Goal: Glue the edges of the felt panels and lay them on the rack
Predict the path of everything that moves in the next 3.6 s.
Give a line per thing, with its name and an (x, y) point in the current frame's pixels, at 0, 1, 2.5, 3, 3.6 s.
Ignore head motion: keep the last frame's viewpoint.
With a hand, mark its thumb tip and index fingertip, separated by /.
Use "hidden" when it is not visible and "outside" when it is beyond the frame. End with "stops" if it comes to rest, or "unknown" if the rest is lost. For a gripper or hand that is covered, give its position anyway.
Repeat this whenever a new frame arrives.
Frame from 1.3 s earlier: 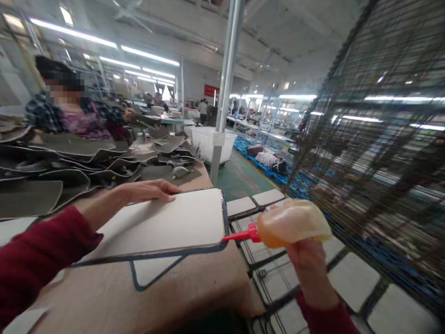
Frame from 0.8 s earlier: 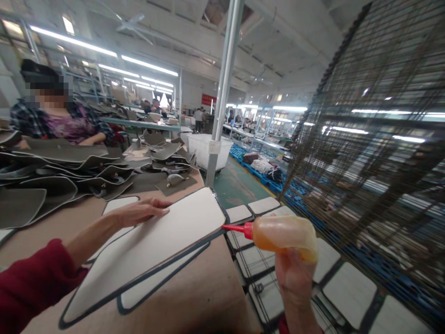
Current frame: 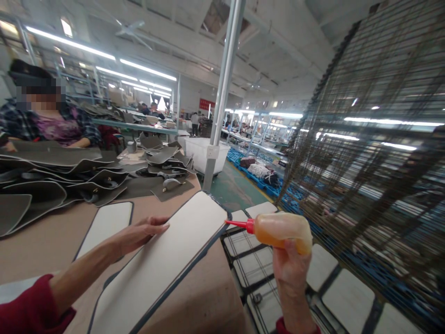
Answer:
glue squeeze bottle with red nozzle: (280, 231) (270, 235) (258, 249) (249, 259) (237, 273)
white felt panel with dark border: (165, 258) (170, 267) (176, 256) (177, 239) (175, 223)
left hand: (172, 227)/(182, 223) (177, 230)/(182, 228) (180, 215)/(181, 214) (179, 208)/(178, 209) (176, 198)/(171, 198)
right hand: (286, 235)/(293, 221) (277, 240)/(282, 221) (268, 259)/(268, 228) (260, 272)/(258, 232) (251, 284)/(249, 239)

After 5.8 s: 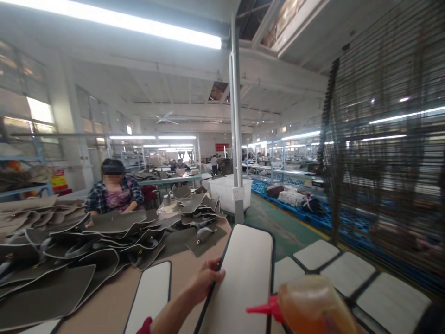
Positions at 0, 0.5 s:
white felt panel with dark border: (240, 286) (278, 328)
left hand: (230, 277)/(234, 264) (266, 292)/(268, 276)

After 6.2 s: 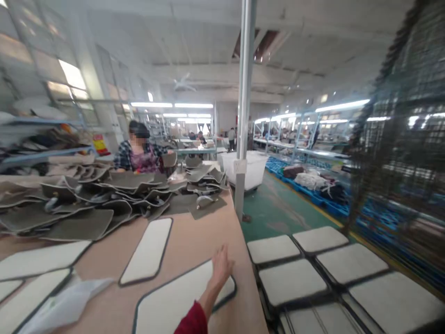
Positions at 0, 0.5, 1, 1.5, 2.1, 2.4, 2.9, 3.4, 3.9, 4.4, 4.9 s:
glue squeeze bottle with red nozzle: hidden hidden (294, 267) (263, 274) (276, 331) outside outside outside (265, 303) (254, 306) (250, 318)
white felt panel with dark border: (179, 302) (206, 275) (143, 286) outside hidden hidden outside outside outside outside outside
left hand: (234, 263)/(231, 245) (206, 292)/(206, 259) (179, 258)/(190, 247) (149, 299)/(170, 296) outside outside outside outside (123, 330)/(147, 321) (121, 319)/(142, 319) (127, 299)/(146, 301)

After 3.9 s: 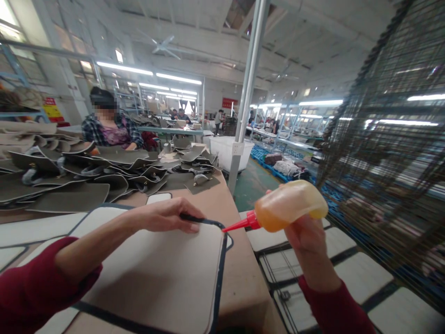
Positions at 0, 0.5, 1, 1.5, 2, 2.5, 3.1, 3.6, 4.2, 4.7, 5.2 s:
glue squeeze bottle with red nozzle: (289, 206) (280, 211) (278, 217) (278, 219) (277, 217) (279, 222) (281, 224) (276, 201) (263, 200) (256, 203) (252, 206)
white felt panel with dark border: (153, 271) (146, 273) (143, 265) (142, 260) (141, 257) (137, 261) (152, 265) (180, 250) (176, 253) (172, 259) (170, 260)
left hand: (203, 232)/(205, 236) (200, 227)/(204, 233) (197, 221)/(202, 227) (193, 217)/(201, 220) (192, 214)/(199, 218) (186, 211)/(194, 213) (182, 208)/(186, 205) (183, 207)/(177, 212) (178, 213)/(175, 218) (176, 215)/(173, 218) (179, 208)/(173, 211)
right hand: (300, 211)/(296, 189) (292, 213)/(287, 193) (289, 218)/(283, 197) (289, 220)/(280, 199) (286, 216)/(278, 197) (292, 224)/(284, 204) (290, 231)/(289, 208) (282, 206)/(287, 186) (270, 202)/(272, 186) (262, 204)/(263, 188) (259, 207)/(259, 193)

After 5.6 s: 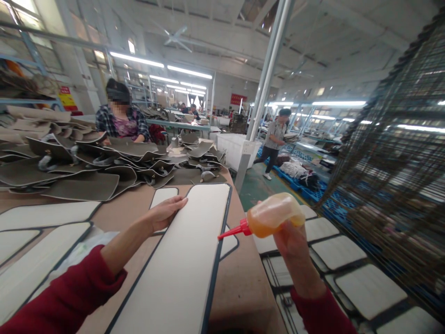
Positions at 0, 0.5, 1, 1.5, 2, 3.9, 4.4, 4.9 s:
glue squeeze bottle with red nozzle: (273, 215) (278, 219) (280, 226) (282, 232) (282, 234) (275, 246) (267, 237) (228, 230)
white felt panel with dark border: (181, 260) (184, 255) (188, 244) (188, 236) (188, 227) (196, 203) hidden hidden
left hand: (193, 201)/(188, 203) (195, 196)/(191, 196) (193, 189)/(191, 188) (192, 186)/(191, 185) (184, 185)/(186, 181) (172, 195)/(176, 186) unknown
right hand: (281, 217)/(281, 200) (288, 223)/(284, 202) (293, 227)/(286, 206) (297, 238)/(287, 209) (295, 241)/(285, 210) (282, 255)/(294, 234) (276, 238)/(274, 220) (239, 228)/(231, 222)

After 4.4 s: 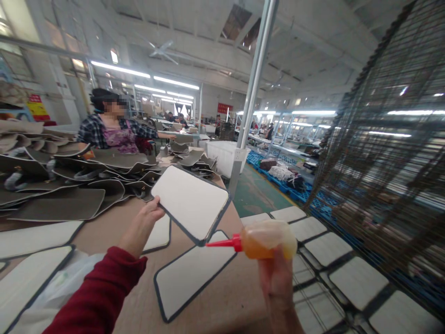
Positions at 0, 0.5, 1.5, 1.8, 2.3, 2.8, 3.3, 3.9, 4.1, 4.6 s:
glue squeeze bottle with red nozzle: (267, 240) (229, 238) (233, 236) (271, 227) (277, 199) (283, 210) (287, 217) (295, 227) stops
white felt panel with dark border: hidden hidden (198, 222) (182, 231) (171, 237) (170, 238) (166, 243) (165, 243) (164, 244) (157, 244)
right hand: (276, 240)/(272, 223) (240, 235)/(231, 229) (246, 233)/(234, 229) (280, 225)/(269, 218) (286, 202)/(284, 191) (293, 212)/(287, 194) (300, 219)/(290, 199) (309, 226)/(296, 203) (313, 230)/(299, 208) (307, 236)/(303, 211)

